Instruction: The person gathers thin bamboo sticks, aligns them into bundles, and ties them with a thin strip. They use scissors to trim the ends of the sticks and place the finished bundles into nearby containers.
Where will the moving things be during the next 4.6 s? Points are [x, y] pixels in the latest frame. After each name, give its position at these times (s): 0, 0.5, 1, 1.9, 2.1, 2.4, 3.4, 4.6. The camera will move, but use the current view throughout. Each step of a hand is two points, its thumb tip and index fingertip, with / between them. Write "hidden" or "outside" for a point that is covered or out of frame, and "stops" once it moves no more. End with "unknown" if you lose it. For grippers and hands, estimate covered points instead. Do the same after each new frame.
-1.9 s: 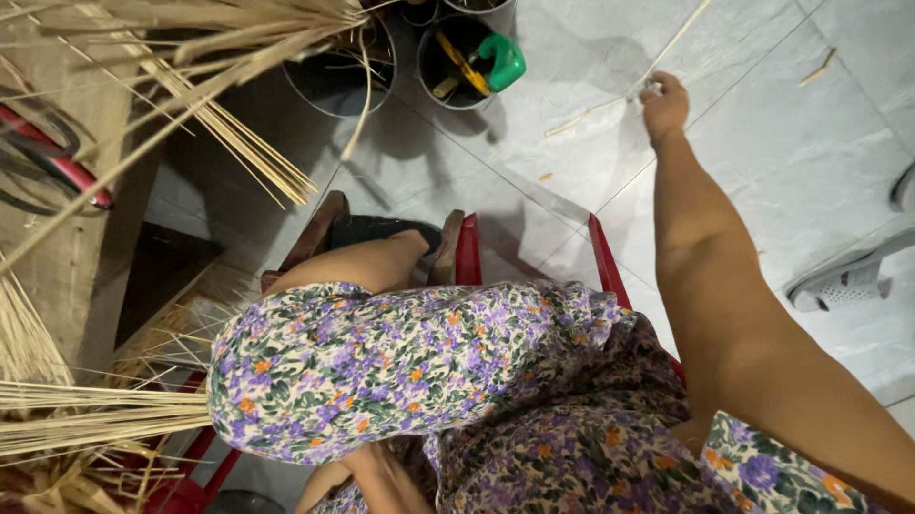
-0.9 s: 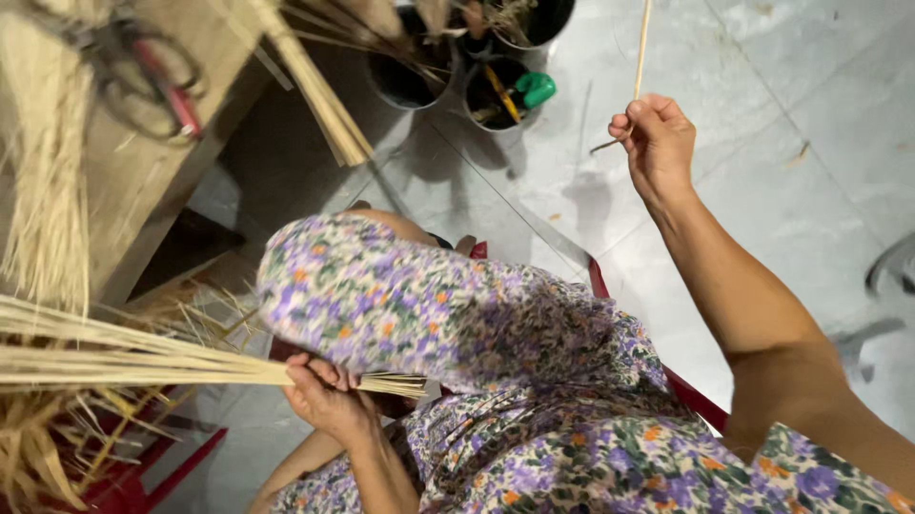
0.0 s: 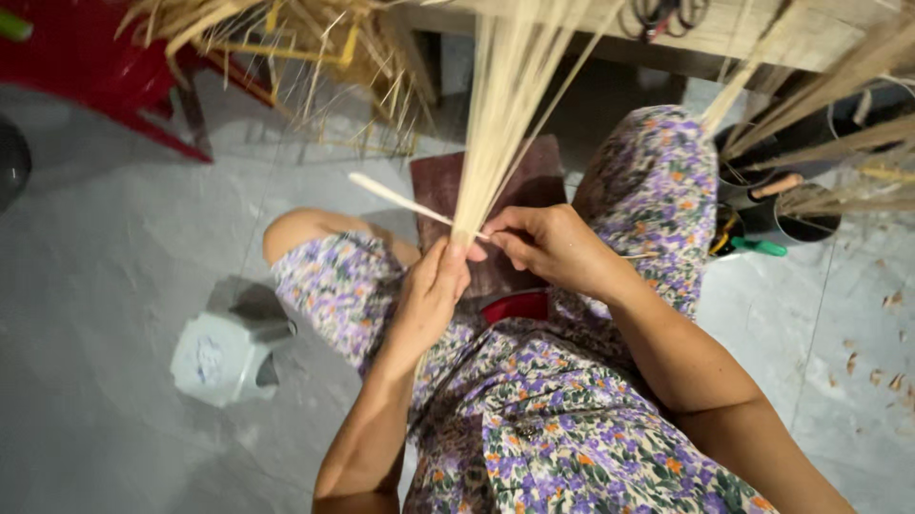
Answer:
small bundle of bamboo sticks: [493, 128] [466, 160] [512, 214] [483, 201] [444, 163] [454, 188] [500, 183] [479, 210]
thin flat tying strip: [436, 217] [414, 232] [454, 254] [435, 177] [375, 250] [397, 248] [428, 234] [452, 252]
left hand: [454, 247]/[475, 260] [439, 254]/[453, 232] [450, 271]/[447, 262] [437, 254]/[435, 241] [406, 256]/[409, 240] [413, 257]/[431, 245] [441, 250]/[448, 236] [454, 253]/[468, 246]
right hand: [497, 237]/[489, 232] [478, 270]/[469, 252] [448, 221]/[446, 217] [460, 109]/[447, 92] [515, 179]/[501, 201] [446, 266]/[431, 248] [448, 253]/[450, 239] [473, 244]/[460, 232]

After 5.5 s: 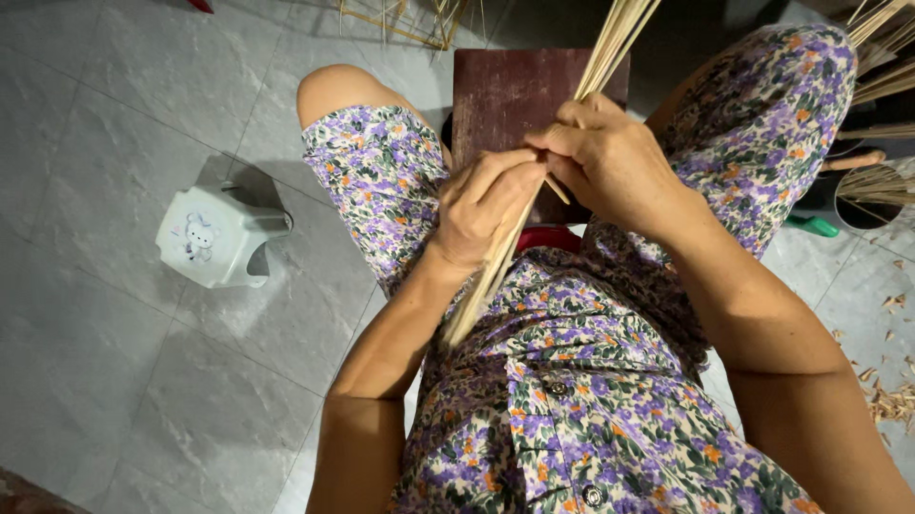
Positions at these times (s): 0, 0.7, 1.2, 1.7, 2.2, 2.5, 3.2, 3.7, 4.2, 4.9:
small bundle of bamboo sticks: [550, 150] [547, 163] [549, 161] [556, 168] [549, 193] [525, 191] [461, 270] [502, 254] [502, 225] [519, 208]
thin flat tying strip: [549, 177] [544, 176] [542, 173] [552, 169] [561, 160] [565, 166] [541, 185] [533, 167] [518, 198] [518, 213]
left hand: [537, 175]/[536, 164] [542, 170]/[531, 168] [536, 177]/[525, 178] [533, 180]/[526, 176] [527, 192]/[524, 186] [527, 177]/[524, 170] [527, 213]/[541, 203] [523, 191]/[533, 201] [512, 195]/[520, 188] [514, 191]/[517, 188]
right hand: [548, 164]/[535, 139] [547, 163]/[547, 149] [549, 168]/[552, 151] [571, 159]/[571, 140] [614, 129]/[618, 115] [581, 139]/[582, 129] [554, 183]/[551, 168] [544, 178]/[547, 151] [526, 217]/[536, 196] [516, 194]/[506, 190]

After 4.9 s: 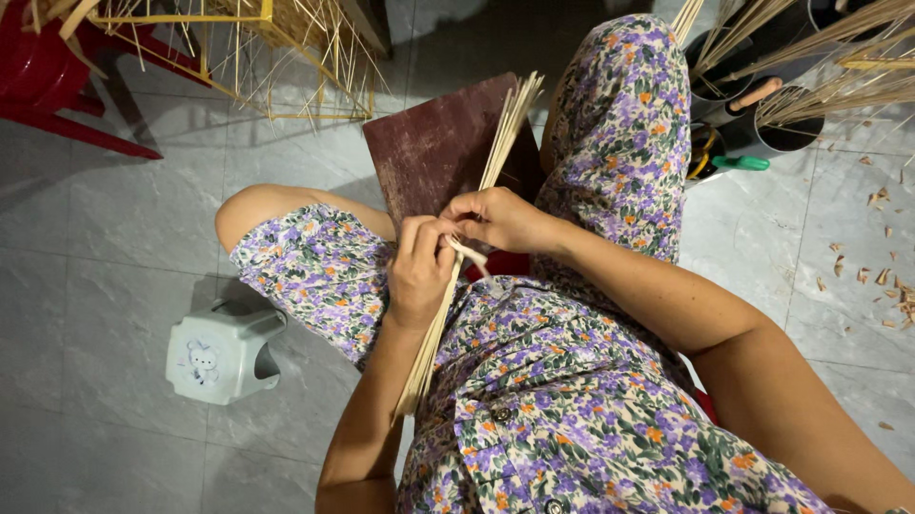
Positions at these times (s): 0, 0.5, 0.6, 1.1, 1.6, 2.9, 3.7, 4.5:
small bundle of bamboo sticks: [460, 243] [462, 238] [460, 233] [468, 217] [473, 180] [810, 140] hidden [781, 140]
thin flat tying strip: [460, 247] [457, 232] [456, 225] [468, 234] [467, 194] hidden hidden hidden
left hand: [446, 231]/[446, 229] [445, 235]/[446, 225] [451, 235]/[448, 227] [465, 254]/[456, 251] [469, 246]/[481, 226] [449, 227]/[431, 196] [492, 225]/[498, 208] [487, 226]/[490, 213]
right hand: [456, 230]/[446, 229] [463, 221]/[463, 211] [471, 203]/[470, 190] [481, 175]/[482, 160] [488, 136]/[491, 127] outside unknown

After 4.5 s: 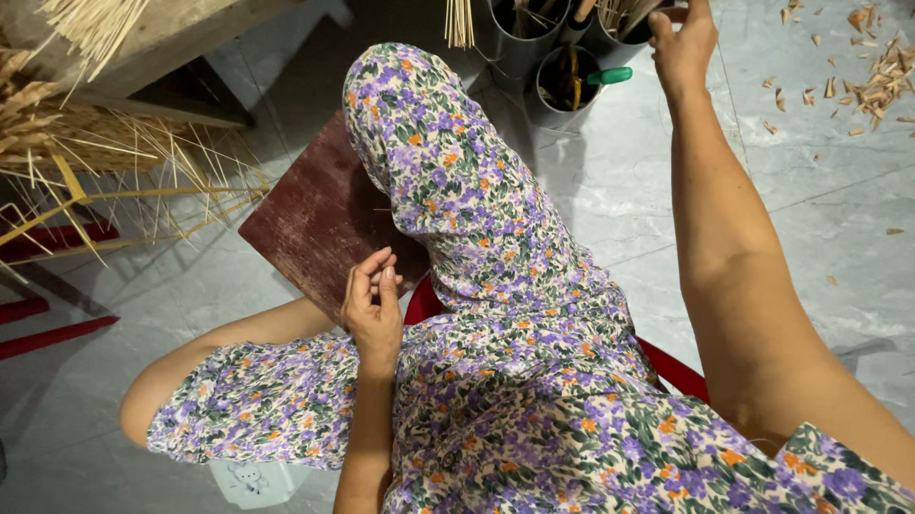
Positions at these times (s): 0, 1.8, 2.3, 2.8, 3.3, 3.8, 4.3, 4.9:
large bundle of bamboo sticks: [94, 26] [94, 26] [94, 26] outside outside outside outside outside
left hand: [387, 267]/[385, 251] [301, 170]/[296, 149] outside outside outside outside outside [250, 119]/[251, 112]
right hand: [653, 3]/outside outside outside outside outside outside outside [83, 121]/outside

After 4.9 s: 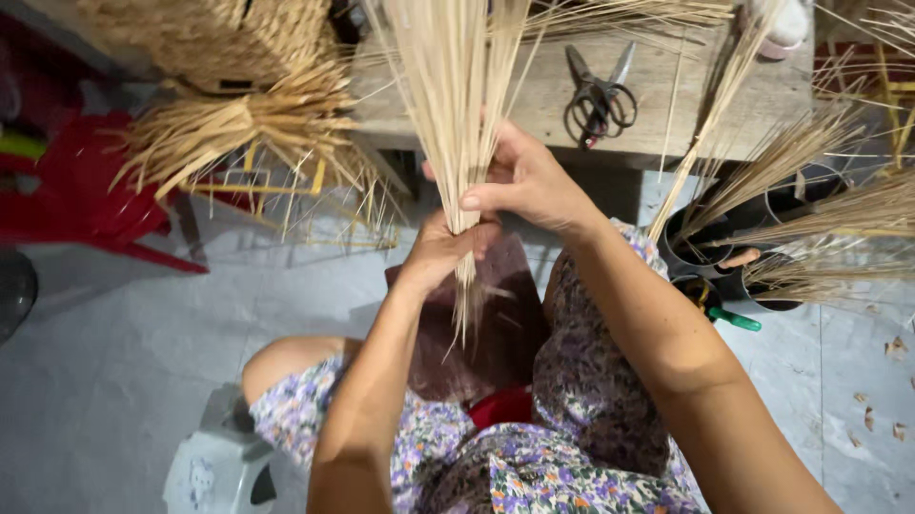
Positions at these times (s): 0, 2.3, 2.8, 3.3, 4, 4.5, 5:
large bundle of bamboo sticks: [457, 128] hidden [506, 237] [451, 286] [417, 340] [387, 347] [387, 352]
left hand: [492, 229]/[492, 224] [329, 257]/[344, 263] [436, 264]/[422, 234] [408, 363]/[423, 383] [424, 365]/[445, 356] [407, 377]/[414, 368] [412, 381]/[409, 377]

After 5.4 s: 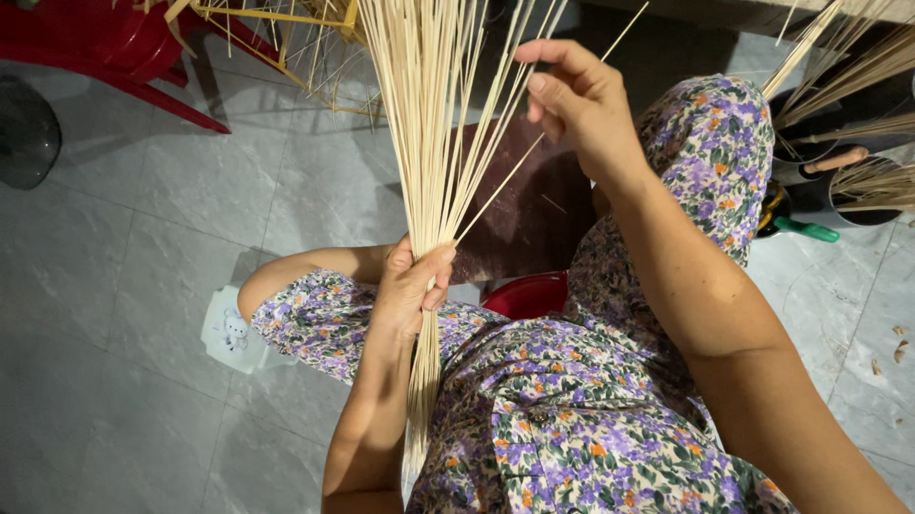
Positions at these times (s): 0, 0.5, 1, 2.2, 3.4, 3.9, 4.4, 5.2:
large bundle of bamboo sticks: [432, 200] [428, 200] [435, 204] [392, 201] [401, 201] [359, 207] [365, 201] [398, 201]
few thin bamboo sticks: hidden hidden hidden hidden [662, 127] hidden hidden [554, 195]
left hand: [451, 248]/[448, 242] [445, 250]/[444, 244] [456, 254]/[454, 244] [420, 247]/[415, 235] [428, 255]/[423, 246] [394, 247]/[386, 242] [396, 250]/[390, 241] [428, 251]/[421, 239]
right hand: [531, 76]/[518, 54] [561, 55]/[550, 49] [535, 78]/[530, 65] unknown

